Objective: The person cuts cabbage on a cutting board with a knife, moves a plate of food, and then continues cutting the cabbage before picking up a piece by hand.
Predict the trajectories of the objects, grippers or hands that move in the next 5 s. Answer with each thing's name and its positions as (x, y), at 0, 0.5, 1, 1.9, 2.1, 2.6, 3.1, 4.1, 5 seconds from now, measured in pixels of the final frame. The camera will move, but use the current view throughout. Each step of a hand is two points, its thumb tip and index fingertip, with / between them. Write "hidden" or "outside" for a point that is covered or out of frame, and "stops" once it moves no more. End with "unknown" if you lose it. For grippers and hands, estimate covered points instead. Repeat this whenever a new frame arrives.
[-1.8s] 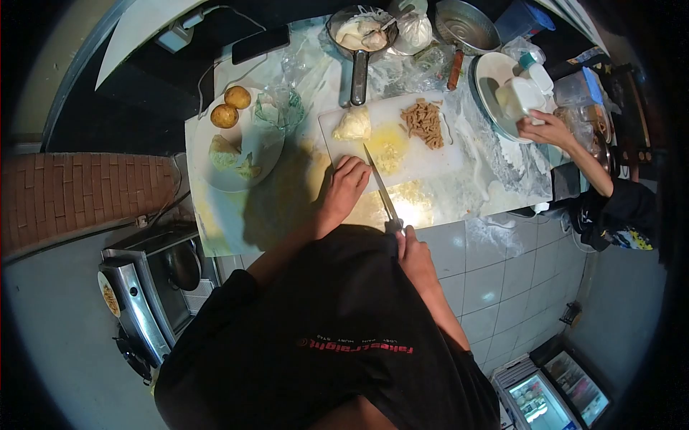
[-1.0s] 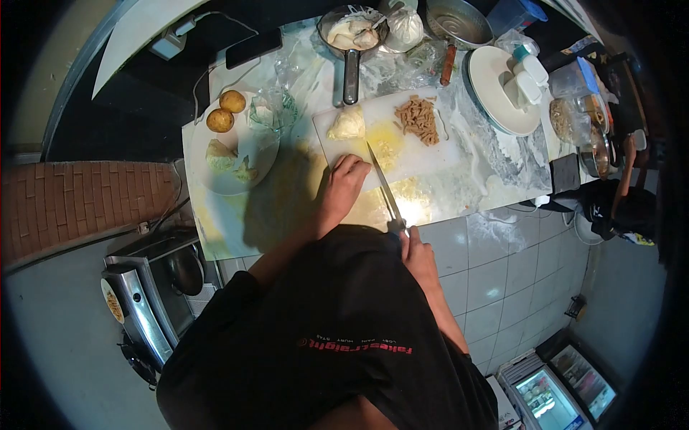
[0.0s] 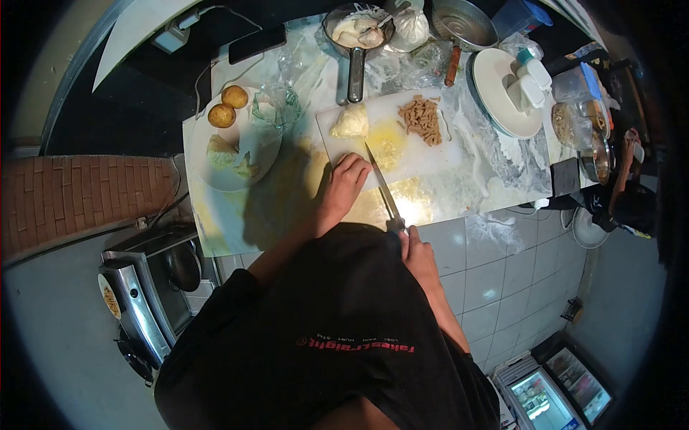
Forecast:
left hand: (368, 169)/(368, 166) (367, 173)/(368, 170) (365, 167)/(364, 165) (367, 167)/(367, 162) (367, 167)/(366, 164) (368, 167)/(366, 165) (367, 168)/(366, 166) (363, 170)/(357, 160) (344, 182)/(340, 166)

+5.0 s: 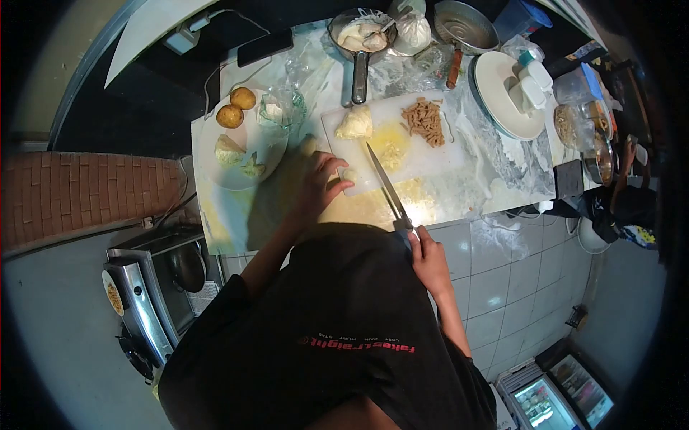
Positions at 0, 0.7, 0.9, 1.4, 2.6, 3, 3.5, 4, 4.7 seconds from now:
large kitchen knife with black handle: (392, 196) (386, 199) (387, 196) (385, 124) (373, 114) (366, 105) (391, 117) (390, 126) (391, 189)
small pale cabbage piece: (347, 174) (348, 182) (348, 185) (365, 174) (348, 179) (339, 178) hidden hidden hidden
left hand: (348, 181)/(344, 166) (356, 186)/(354, 180) (356, 184)/(357, 176) (364, 181)/(358, 166) (346, 187)/(345, 171) (341, 189)/(341, 170) (340, 172)/(337, 164) (345, 174)/(342, 168) (356, 165)/(353, 158)
right hand: (412, 233)/(416, 240) (406, 232)/(411, 239) (405, 232)/(412, 238) (372, 181)/(376, 174) (362, 176)/(367, 178) (358, 169)/(362, 171) (386, 167)/(392, 169) (399, 162)/(405, 163) (407, 223)/(413, 233)

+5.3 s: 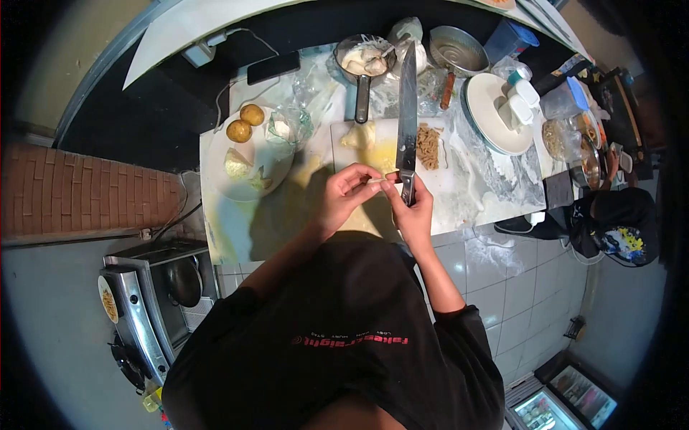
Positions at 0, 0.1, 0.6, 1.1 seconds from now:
large kitchen knife with black handle: (407, 134) (401, 132) (391, 127) (375, 134)
left hand: (377, 188)/(378, 177) (372, 188)/(372, 177) (362, 192)/(365, 177) (360, 185)/(358, 174)

